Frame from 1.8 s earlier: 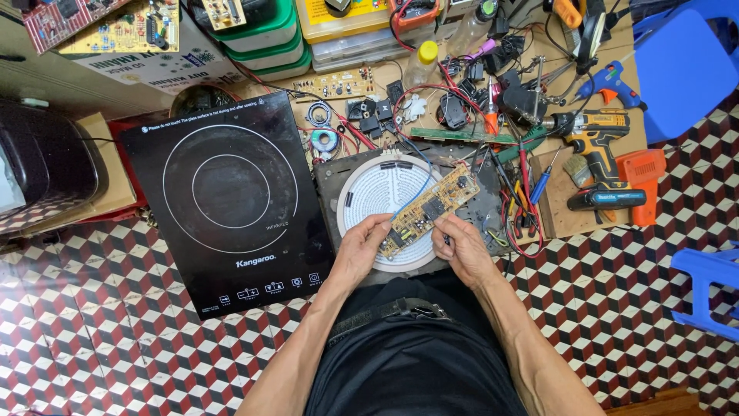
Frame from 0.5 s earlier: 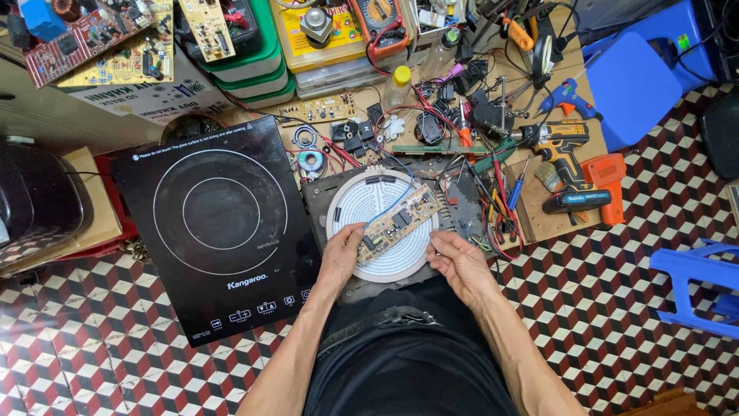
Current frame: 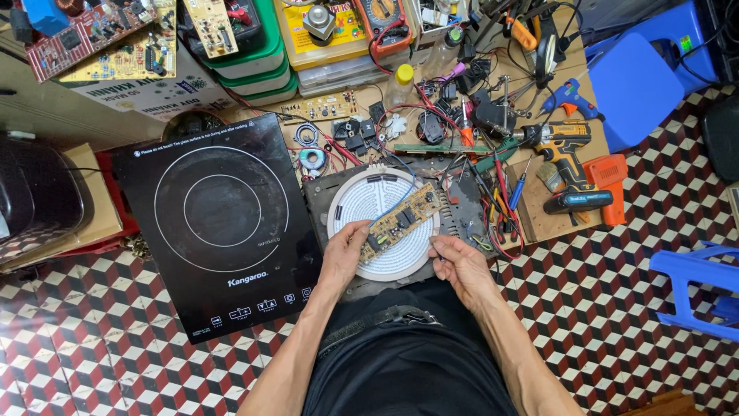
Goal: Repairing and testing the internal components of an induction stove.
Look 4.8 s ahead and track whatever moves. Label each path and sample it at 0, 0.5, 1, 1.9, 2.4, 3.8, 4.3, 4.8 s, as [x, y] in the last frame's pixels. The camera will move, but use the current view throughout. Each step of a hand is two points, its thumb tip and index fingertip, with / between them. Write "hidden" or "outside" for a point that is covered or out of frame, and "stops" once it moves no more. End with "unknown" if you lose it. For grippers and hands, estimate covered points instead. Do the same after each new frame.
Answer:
long tan circuit board with blue wire: [400, 221] [405, 216] [407, 217] [398, 218] [401, 216] [402, 211] [411, 205] [404, 211]
left hand: [365, 229]/[372, 224] [369, 231]/[376, 225] [372, 231]/[379, 225] [355, 223]/[364, 221] [363, 227]/[361, 223] [385, 247]/[361, 216] [390, 242]/[366, 212] [379, 250]/[356, 219]
right hand: [439, 243]/[432, 241] [402, 239]/[397, 223] [403, 239]/[395, 226] [466, 228]/[441, 219] [470, 233]/[458, 216] [592, 100]/[589, 100] [556, 139]/[555, 127] [500, 141]/[489, 157]

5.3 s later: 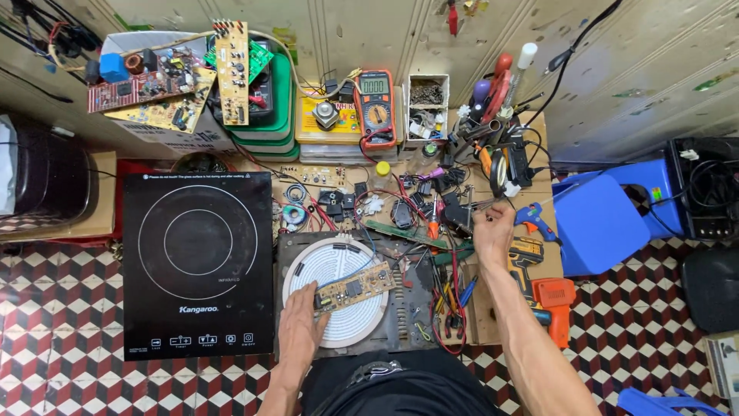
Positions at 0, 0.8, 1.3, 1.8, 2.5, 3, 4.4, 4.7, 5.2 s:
long tan circuit board with blue wire: [354, 287] [356, 289] [354, 286] [313, 315] [313, 315] [344, 297] [357, 296] [353, 296] [359, 286]
magnifying glass on a clip stand: [498, 181] [501, 175] [602, 204] [361, 348] [332, 356] [394, 362] [313, 347] [313, 345] [318, 344]
left hand: [326, 317]/[312, 282] [326, 319]/[314, 284] [319, 318]/[308, 284] [358, 295]/[389, 292] [341, 310]/[369, 305] [307, 325]/[301, 291] [305, 309]/[315, 304] [302, 301]/[316, 299] [307, 285]/[323, 282]
right hand: [477, 212]/[496, 206] [493, 200]/[495, 210] [582, 235]/[562, 231] [374, 368]/[377, 364] [349, 380]/[358, 364] [391, 392]/[396, 374] [331, 379]/[337, 358] [332, 378]/[339, 358] [333, 375]/[343, 354]

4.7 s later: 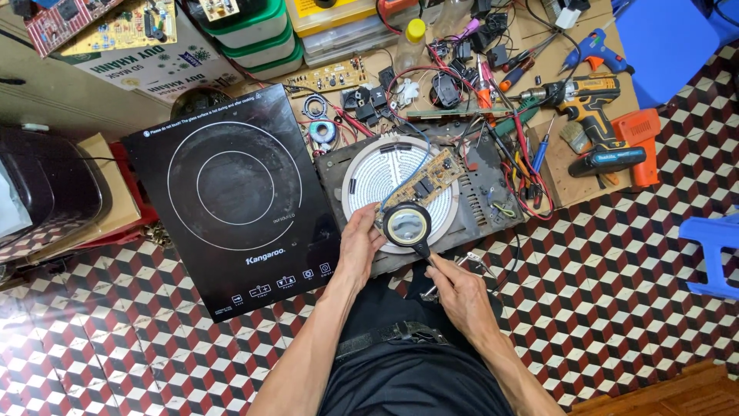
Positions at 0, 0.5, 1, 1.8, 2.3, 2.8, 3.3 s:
long tan circuit board with blue wire: [423, 187] [431, 170] [449, 159] [423, 172] [405, 196] [393, 209] [394, 202]
magnifying glass on a clip stand: [413, 237] [425, 227] [435, 218] outside outside outside outside
left hand: [369, 210]/[381, 205] [373, 188]/[387, 182] [386, 182]/[399, 176] [379, 178]/[373, 177] [367, 197]/[343, 207] [357, 209]/[331, 223] [359, 203]/[333, 212]
right hand: [433, 270]/[432, 251] [439, 265]/[439, 243] [446, 260]/[446, 238] outside outside outside outside

